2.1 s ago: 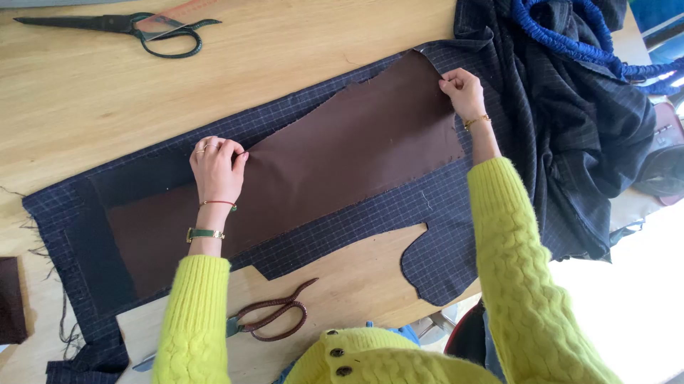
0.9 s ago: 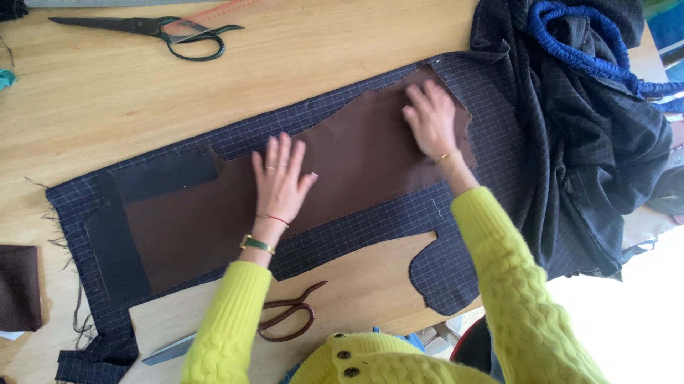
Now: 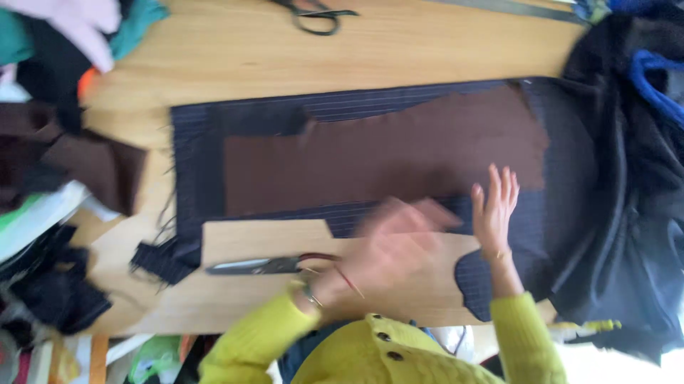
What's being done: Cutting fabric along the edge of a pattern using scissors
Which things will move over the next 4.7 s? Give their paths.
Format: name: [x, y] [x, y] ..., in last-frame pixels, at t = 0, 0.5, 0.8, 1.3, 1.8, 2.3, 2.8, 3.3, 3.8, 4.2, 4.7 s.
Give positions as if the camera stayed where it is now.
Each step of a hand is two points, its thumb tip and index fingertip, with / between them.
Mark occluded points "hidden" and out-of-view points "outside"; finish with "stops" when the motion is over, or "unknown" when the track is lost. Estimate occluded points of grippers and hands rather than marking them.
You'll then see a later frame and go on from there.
left hand: [344, 192]/[336, 165] [295, 210]/[277, 191] [262, 227]/[250, 212] [227, 234]/[226, 223] [242, 219]/[252, 212] [219, 210]/[243, 199] [239, 204]/[246, 198] [210, 195]/[227, 204] [204, 220]/[206, 210] [194, 207]/[196, 206] [194, 212]/[192, 209]
right hand: [475, 187]/[492, 167] [418, 231]/[426, 208] [397, 234]/[403, 211] [351, 240]/[355, 218] [309, 239]/[311, 217] [280, 236]/[279, 216] [282, 231]/[282, 213] [281, 231]/[282, 213] [281, 227]/[280, 212] [289, 227]/[288, 211] [288, 236]/[283, 221]

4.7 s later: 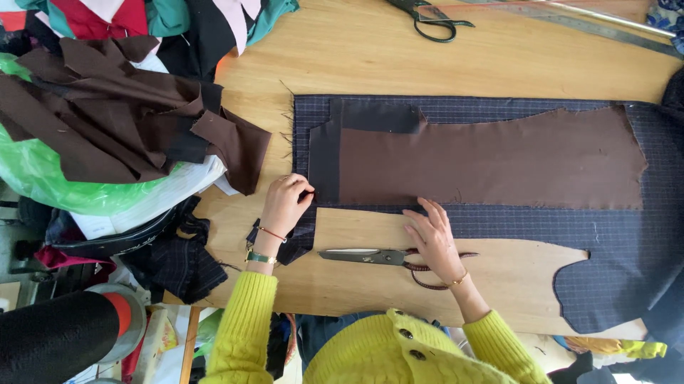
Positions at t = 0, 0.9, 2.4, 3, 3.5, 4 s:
left hand: [311, 194]/[311, 191] [306, 213]/[305, 212] [307, 219]/[306, 217] [308, 217]/[307, 216] [305, 210]/[305, 211] [311, 219]/[309, 219]
right hand: [408, 227]/[405, 212] [337, 202]/[335, 198] [332, 193]/[329, 190] [330, 203]/[325, 195] [374, 219]/[367, 204] [380, 201]/[378, 187]

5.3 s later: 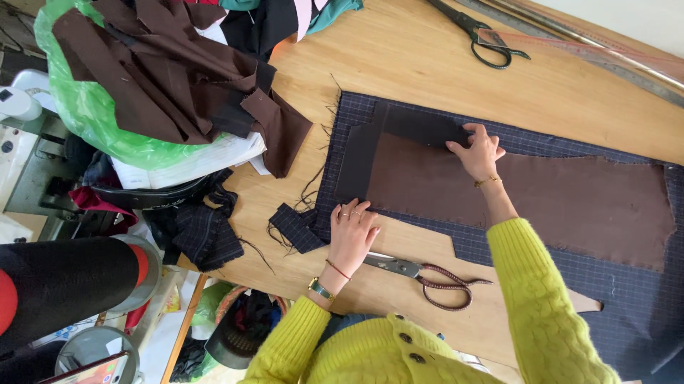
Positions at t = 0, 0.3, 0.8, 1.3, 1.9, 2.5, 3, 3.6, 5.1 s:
brown fabric pattern piece: [500, 190] [500, 190] [499, 190] [499, 190] [499, 190] [485, 189] [487, 190] [494, 182] [494, 182]
left hand: [378, 228]/[375, 216] [379, 233]/[376, 220] [381, 226]/[378, 200] [370, 220]/[363, 193] [464, 202]/[463, 172] [487, 184]/[490, 155] [489, 185]/[490, 153] [486, 169]/[484, 138] [332, 211]/[329, 206]
right hand: [447, 146]/[466, 128] [449, 143]/[463, 131] [428, 158]/[447, 133] [517, 194]/[536, 182] [627, 269]/[649, 270] [648, 251]/[660, 260] [657, 254]/[667, 261] [633, 224]/[656, 215] [444, 294]/[432, 259]

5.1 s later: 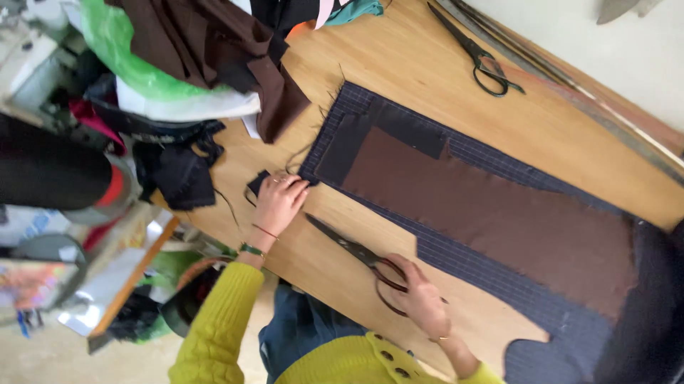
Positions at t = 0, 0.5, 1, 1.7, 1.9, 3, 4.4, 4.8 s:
red-handled tailor's scissors: [366, 257] [363, 245] [376, 231] [380, 207] [384, 211] [367, 205] [310, 237] [293, 221]
left hand: [307, 188]/[305, 184] [298, 182]/[302, 179] [300, 189]/[305, 184] [301, 191]/[305, 188] [301, 191]/[305, 188] [298, 190]/[302, 187] [302, 163]/[298, 162] [311, 159]/[305, 167]
right hand: [394, 293]/[391, 256] [367, 264]/[355, 244] [383, 229]/[367, 225] [384, 199]/[368, 198] [387, 203]/[374, 203] [367, 208]/[362, 198] [316, 235]/[293, 259] [294, 219]/[274, 231]

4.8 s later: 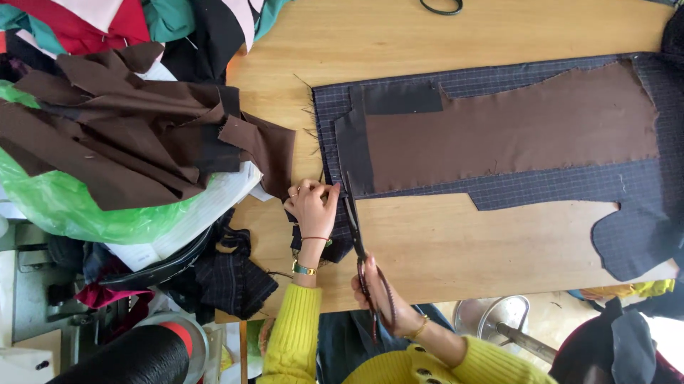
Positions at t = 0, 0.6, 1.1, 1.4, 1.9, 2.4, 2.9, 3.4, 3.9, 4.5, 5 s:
red-handled tailor's scissors: [360, 252] [356, 249] [356, 247] [356, 248] [356, 244] [356, 240] [353, 218] [351, 207] [346, 185] [344, 164] [345, 162]
right hand: [372, 254]/[360, 276] [362, 253]/[344, 257] [360, 253]/[345, 255] [363, 254]/[346, 258] [360, 249]/[345, 252] [360, 248]/[349, 263] [355, 223]/[344, 235] [353, 213]/[344, 228] [347, 188]/[339, 205] [345, 169]/[337, 184] [344, 166]/[339, 182]

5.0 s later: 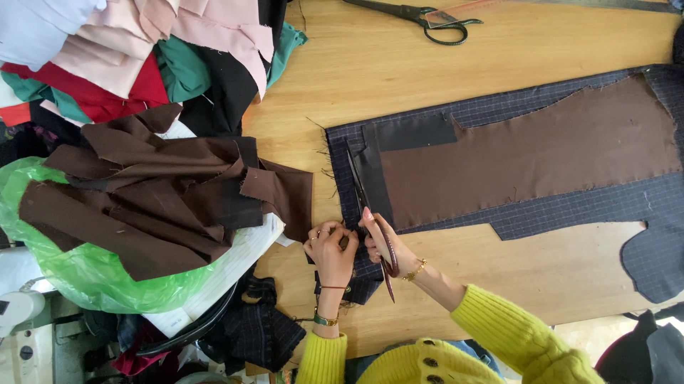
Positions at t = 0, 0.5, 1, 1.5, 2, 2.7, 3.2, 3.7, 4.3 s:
red-handled tailor's scissors: [364, 205] [363, 193] [361, 189] [390, 225] [567, 296] outside outside [675, 266] [650, 245]
navy plaid fabric: [549, 212] [550, 212] [550, 213] [550, 215] [563, 213] [563, 213] [562, 211] [546, 213] [545, 212]
left hand: [350, 231]/[350, 242] [350, 232]/[350, 244] [351, 233]/[351, 244] [353, 232]/[350, 236] [383, 229]/[360, 215] [628, 227]/[632, 225] [627, 214]/[624, 216] [623, 214]/[625, 211] [621, 214]/[625, 212]
right hand: [365, 210]/[359, 224] [362, 195]/[356, 212] [361, 193]/[355, 209] [396, 229]/[388, 243] [580, 308]/[546, 306] outside outside/[661, 304] outside/[647, 264] [670, 248]/[619, 247]

